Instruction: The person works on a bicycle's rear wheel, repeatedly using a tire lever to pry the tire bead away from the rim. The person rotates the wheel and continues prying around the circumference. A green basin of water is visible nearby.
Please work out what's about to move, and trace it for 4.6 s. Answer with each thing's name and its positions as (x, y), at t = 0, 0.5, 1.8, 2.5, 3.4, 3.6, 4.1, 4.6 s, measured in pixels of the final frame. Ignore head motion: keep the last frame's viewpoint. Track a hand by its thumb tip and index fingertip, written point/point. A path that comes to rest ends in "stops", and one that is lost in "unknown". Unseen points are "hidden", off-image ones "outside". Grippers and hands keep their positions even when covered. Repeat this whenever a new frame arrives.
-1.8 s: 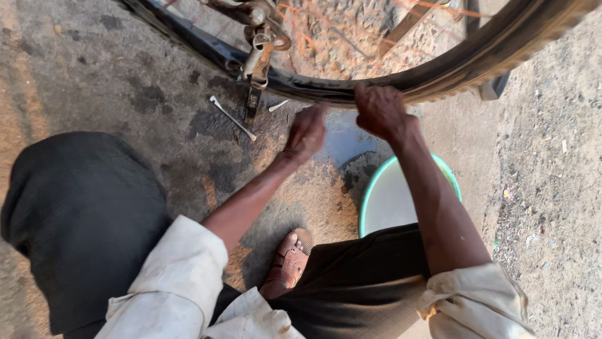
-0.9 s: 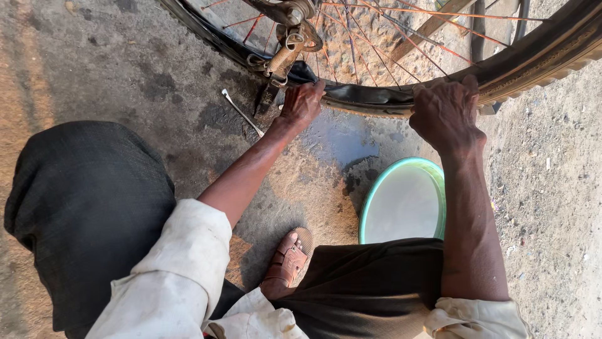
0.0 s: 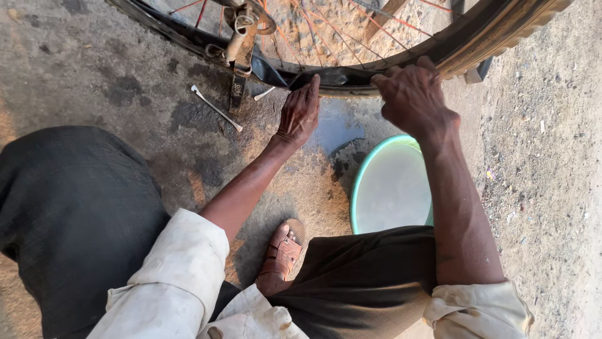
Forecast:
black rubber inner tube: (315, 78) (291, 71) (318, 74) (332, 83) (319, 79) (319, 79) (320, 87) hidden
left hand: (317, 98)/(316, 74) (307, 98)/(309, 71) (304, 85)/(313, 62) (323, 81)/(319, 75) (294, 92)/(289, 66) (299, 98)/(294, 67) (298, 88)/(298, 86) (317, 98)/(319, 79)
right hand: (402, 92)/(386, 97) (381, 98)/(372, 96) (384, 80)/(375, 79) (374, 90)/(365, 85) (369, 95)/(373, 104) (372, 97)/(366, 96) (376, 98)/(377, 108) (368, 100)/(371, 106)

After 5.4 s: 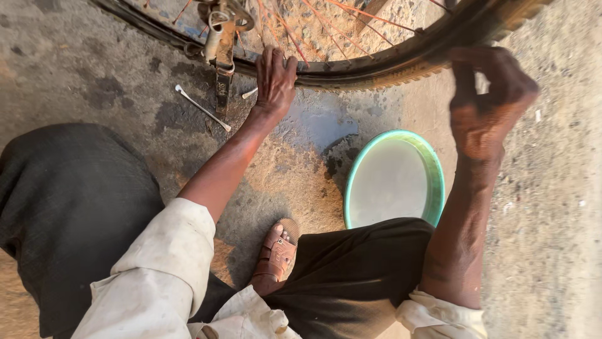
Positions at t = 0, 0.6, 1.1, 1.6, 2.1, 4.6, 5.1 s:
bicycle rear wheel with orange spokes: (296, 26) outside outside outside outside outside outside
left hand: (287, 65)/(291, 57) (339, 41)/(344, 22) outside outside outside outside outside
right hand: (457, 63)/(455, 60) (375, 31)/(424, 5) outside outside outside unknown

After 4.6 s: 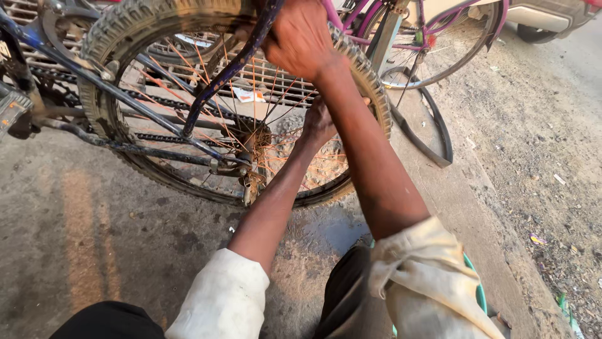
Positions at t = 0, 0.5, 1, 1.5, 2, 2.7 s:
left hand: (357, 106)/(349, 89) (325, 63)/(320, 69) (220, 53)/(208, 51) (226, 38)/(240, 56) (196, 33)/(216, 61) (181, 37)/(188, 45)
right hand: (249, 37)/(262, 0) (370, 124)/(389, 99) (353, 62)/(362, 53) (369, 44)/(361, 54) (401, 88)/(380, 85) (401, 125)/(378, 125)

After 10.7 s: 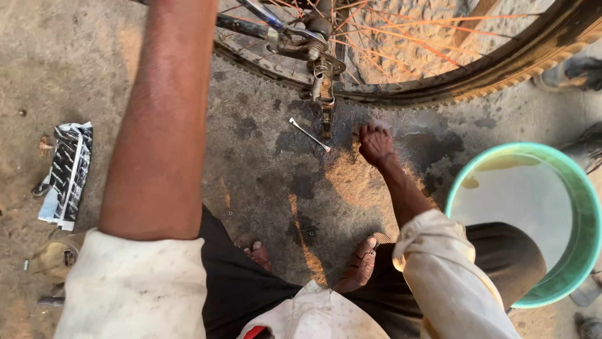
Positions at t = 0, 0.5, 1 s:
short metal tire lever: (360, 134) (457, 142) hidden
right hand: (363, 139)/(361, 134) (474, 150)/(473, 147) (462, 222)/(466, 224)

